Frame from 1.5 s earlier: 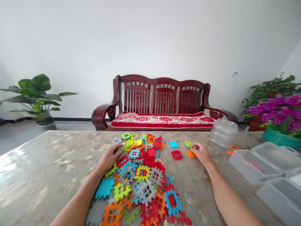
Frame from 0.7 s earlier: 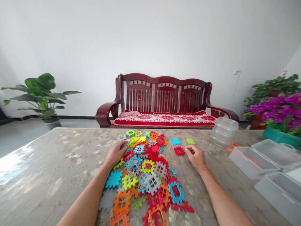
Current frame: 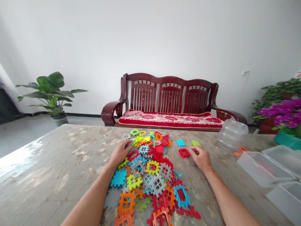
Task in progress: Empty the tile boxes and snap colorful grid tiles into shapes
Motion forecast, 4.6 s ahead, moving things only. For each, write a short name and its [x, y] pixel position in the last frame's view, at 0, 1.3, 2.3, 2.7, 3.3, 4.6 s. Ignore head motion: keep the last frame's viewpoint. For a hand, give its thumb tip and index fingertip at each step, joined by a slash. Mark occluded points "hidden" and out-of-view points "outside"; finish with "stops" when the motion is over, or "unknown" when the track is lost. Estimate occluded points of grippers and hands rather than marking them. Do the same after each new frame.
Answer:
right hand: [191, 150]/[189, 151] [190, 150]/[189, 151] [190, 150]/[189, 151] [190, 150]/[189, 151] [186, 152]/[185, 154] [176, 166]/[169, 157]

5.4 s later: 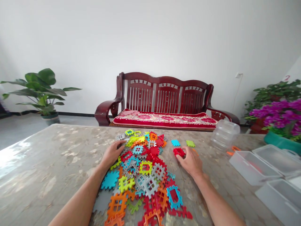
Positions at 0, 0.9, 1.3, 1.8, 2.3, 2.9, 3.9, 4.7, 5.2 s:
solid red tile: [155, 151] [155, 151] [154, 151] [174, 144] [178, 151] stops
red open-frame tile: hidden hidden hidden hidden hidden hidden [154, 159] [155, 159] [177, 144]
right hand: [179, 154]/[182, 150] [168, 153]/[162, 146] [160, 151]/[153, 151] [179, 142]/[176, 137] [184, 146]/[179, 146] [174, 152]/[178, 145] [166, 160]/[154, 159] [160, 162]/[154, 158] [182, 141]/[178, 139]

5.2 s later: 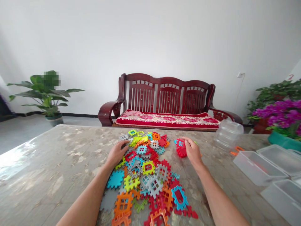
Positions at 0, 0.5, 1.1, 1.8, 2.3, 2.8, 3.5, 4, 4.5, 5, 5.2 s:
red open-frame tile: [181, 144] [182, 150] [180, 149] [181, 150] stops
right hand: [185, 141]/[181, 139] [188, 145]/[182, 144] [178, 150]/[179, 145] [181, 148]/[180, 143] [193, 152]/[194, 147] [192, 151]/[195, 145] [200, 147]/[199, 144] [170, 176]/[169, 172] [169, 176]/[168, 175] [170, 177]/[169, 176] [172, 170]/[172, 169]

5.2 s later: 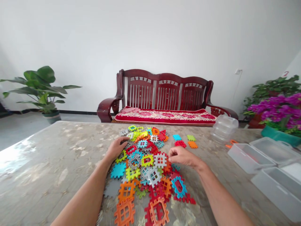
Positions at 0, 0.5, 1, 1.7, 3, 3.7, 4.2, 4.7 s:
orange window tile: [167, 165] [191, 147] [192, 143] [192, 142] [195, 143] [200, 145] stops
right hand: [170, 161]/[170, 161] [191, 141]/[192, 144] [193, 147]/[198, 145] [193, 144]/[197, 137] [194, 144]/[198, 140] [200, 147]/[203, 144] [199, 146]/[195, 142] [200, 147]/[196, 144]

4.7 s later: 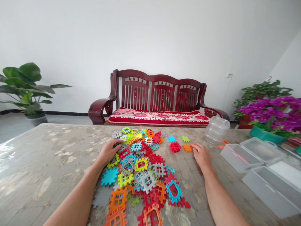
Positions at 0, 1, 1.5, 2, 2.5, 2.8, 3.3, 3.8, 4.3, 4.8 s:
red window tile: [157, 159] [157, 159] [157, 157] [159, 158] [158, 157] [159, 151] [176, 145] stops
right hand: [194, 148]/[191, 146] [170, 148]/[167, 147] [157, 162]/[153, 152] [163, 153]/[158, 153] [159, 161]/[156, 153] [161, 155]/[159, 146] [175, 145]/[180, 137] [175, 146]/[179, 139] [170, 147]/[170, 146] [160, 163]/[158, 157]

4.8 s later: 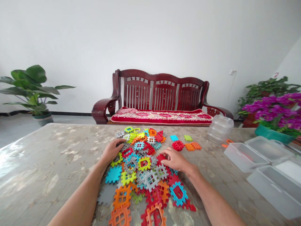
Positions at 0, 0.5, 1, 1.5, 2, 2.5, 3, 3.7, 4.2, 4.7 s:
red notched tile: [161, 158] [163, 159] [164, 151] [166, 151] [167, 151] [179, 139] [187, 140] [180, 143] stops
right hand: [163, 162]/[160, 156] [162, 162]/[163, 156] [167, 151]/[164, 145] [166, 155]/[163, 147] [169, 153]/[165, 145] [179, 142]/[180, 132] [187, 143]/[187, 133] [181, 142]/[178, 135] [165, 156]/[157, 145] [163, 155]/[157, 144]

